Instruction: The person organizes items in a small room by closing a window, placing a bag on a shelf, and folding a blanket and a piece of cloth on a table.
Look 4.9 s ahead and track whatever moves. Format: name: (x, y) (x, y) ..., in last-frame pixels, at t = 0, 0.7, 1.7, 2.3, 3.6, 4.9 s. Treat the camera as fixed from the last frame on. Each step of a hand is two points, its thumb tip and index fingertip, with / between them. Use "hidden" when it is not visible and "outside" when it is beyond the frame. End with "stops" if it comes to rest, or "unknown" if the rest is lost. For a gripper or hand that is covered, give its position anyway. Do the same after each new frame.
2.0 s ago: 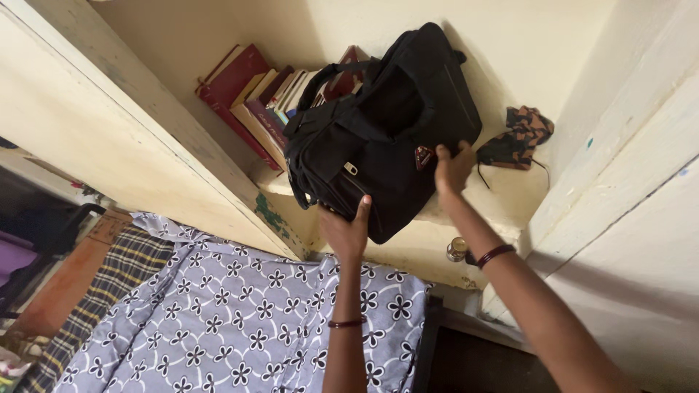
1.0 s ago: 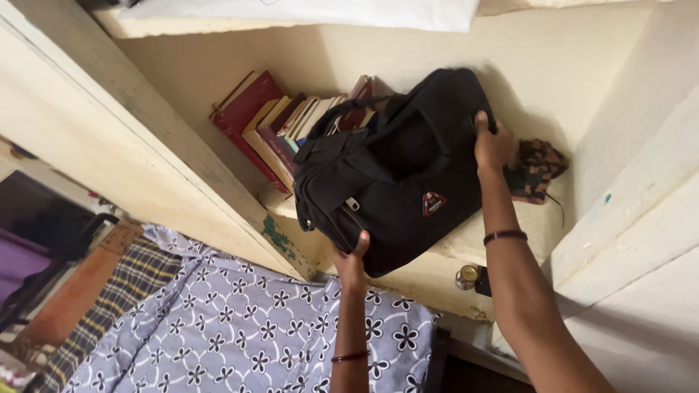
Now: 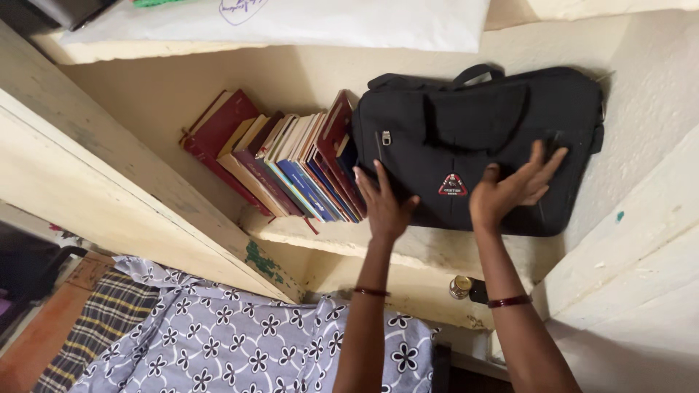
black laptop bag: (476, 153) (479, 150) (434, 169) hidden hidden hidden
left hand: (419, 198)/(372, 162) (397, 234)/(373, 220) outside/(260, 387) outside unknown
right hand: (494, 168)/(538, 146) (461, 182)/(478, 158) (349, 328)/(327, 332) outside outside unknown

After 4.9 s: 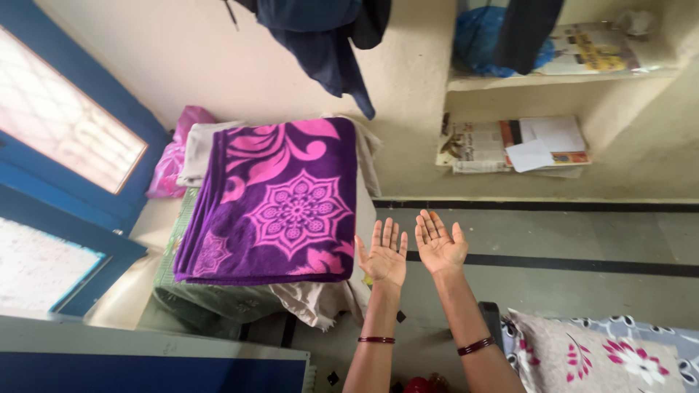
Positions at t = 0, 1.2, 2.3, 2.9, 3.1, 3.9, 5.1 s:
purple and pink floral blanket: (273, 202) (273, 202) (248, 196) (277, 200) (289, 197) stops
folded light grey cloth: (200, 153) (200, 153) (200, 153) (200, 153) (200, 153) (200, 153) (215, 150)
left hand: (355, 237)/(379, 220) (294, 233)/(278, 220) (282, 246)/(275, 222) (290, 228)/(273, 216) (289, 227)/(273, 215) (267, 199)/(245, 194) (218, 170)/(215, 183)
right hand: (457, 223)/(431, 213) (305, 220)/(306, 204) (276, 209)/(281, 177) (328, 205)/(330, 176) (300, 208)/(304, 196) (272, 191)/(281, 170) (251, 167)/(268, 149)

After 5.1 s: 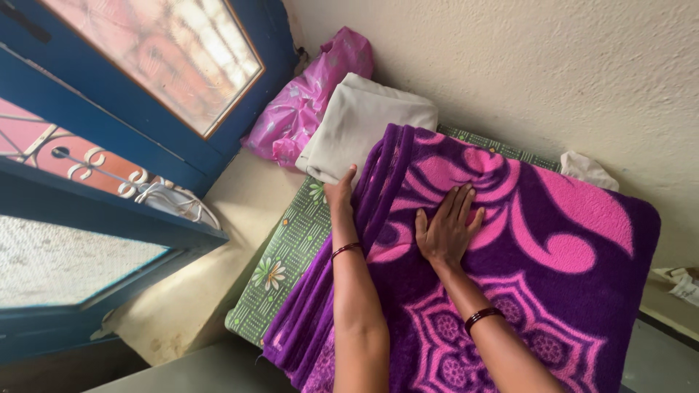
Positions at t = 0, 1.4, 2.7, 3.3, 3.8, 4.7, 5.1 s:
folded light grey cloth: (358, 126) (465, 137) (475, 240) (516, 283) (560, 309) outside outside
left hand: (356, 166)/(338, 172) (384, 125)/(387, 118) (457, 302)/(431, 289) (448, 280)/(417, 255) (556, 362)/(590, 342) outside outside
right hand: (422, 209)/(458, 189) (420, 219)/(439, 195) (500, 280)/(502, 261) (550, 301)/(583, 269) (608, 294)/(561, 288) outside outside

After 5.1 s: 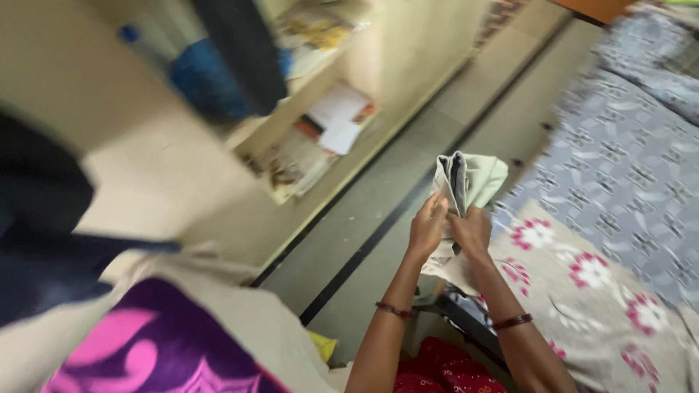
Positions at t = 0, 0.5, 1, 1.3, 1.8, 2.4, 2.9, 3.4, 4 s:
folded light grey cloth: (464, 196) (566, 251) (564, 243) (564, 243) hidden hidden hidden hidden hidden
left hand: (442, 202)/(438, 195) (530, 212)/(529, 212) (399, 191)/(417, 184) (311, 219)/(332, 200) (164, 357)/(179, 318) outside outside outside outside
right hand: (446, 211)/(458, 216) (589, 236)/(607, 242) (466, 187)/(447, 186) (380, 191)/(359, 196) (236, 272)/(219, 289) outside outside outside outside

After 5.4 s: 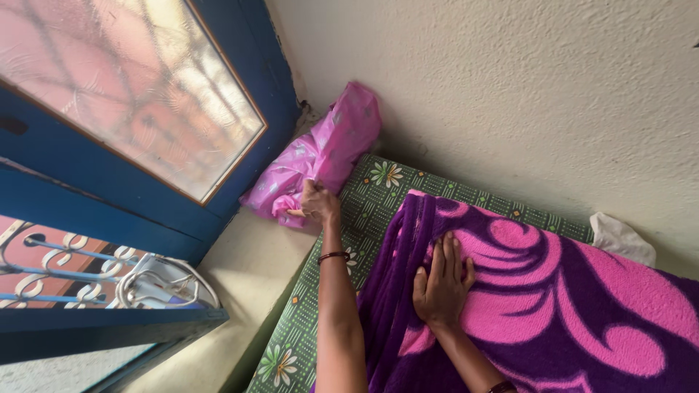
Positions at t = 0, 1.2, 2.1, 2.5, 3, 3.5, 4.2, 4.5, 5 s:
pink plastic bag: (317, 158) (372, 181) (422, 324) (424, 333) (418, 343) (414, 315) (428, 354) (408, 333) (404, 339)
left hand: (316, 184)/(323, 188) (280, 240)/(284, 228) (405, 332)/(380, 288) (368, 311)/(360, 312) (480, 382)/(470, 361) outside outside/(461, 384) outside (435, 388)/(434, 374)
right hand: (422, 269)/(441, 242) (464, 257)/(441, 238) (471, 348)/(459, 343) (477, 348)/(466, 351) (523, 371)/(476, 339) (462, 347)/(455, 345) outside outside/(435, 371) (445, 347)/(452, 318)

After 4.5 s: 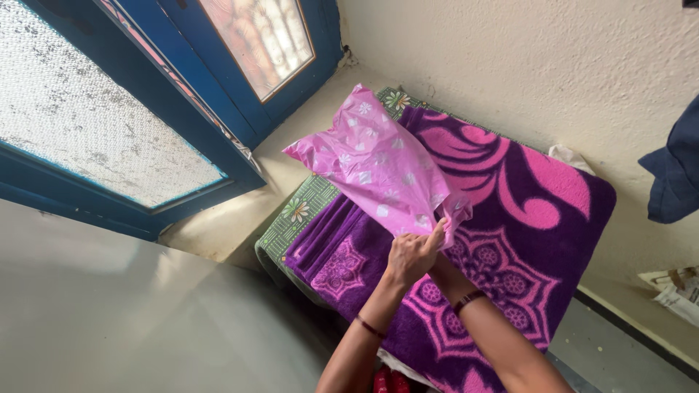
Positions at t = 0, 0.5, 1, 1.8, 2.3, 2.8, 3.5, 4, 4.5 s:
pink plastic bag: (380, 166) (378, 170) (351, 181) (343, 199) (407, 199) (411, 190) (461, 137) (466, 169) (454, 156)
left hand: (433, 237)/(440, 219) (391, 200)/(393, 197) (448, 235)/(442, 217) (434, 246)/(424, 219) (444, 209)/(436, 175) (464, 219)/(464, 176) (405, 216)/(359, 191) (439, 155)/(439, 134) (395, 116)/(402, 112)
right hand: (393, 230)/(399, 216) (407, 193)/(417, 178) (402, 221)/(408, 204) (412, 201)/(409, 200) (493, 202)/(488, 202) (466, 217)/(468, 221) (489, 76)/(481, 76) (489, 108)/(486, 110) (482, 153)/(480, 140)

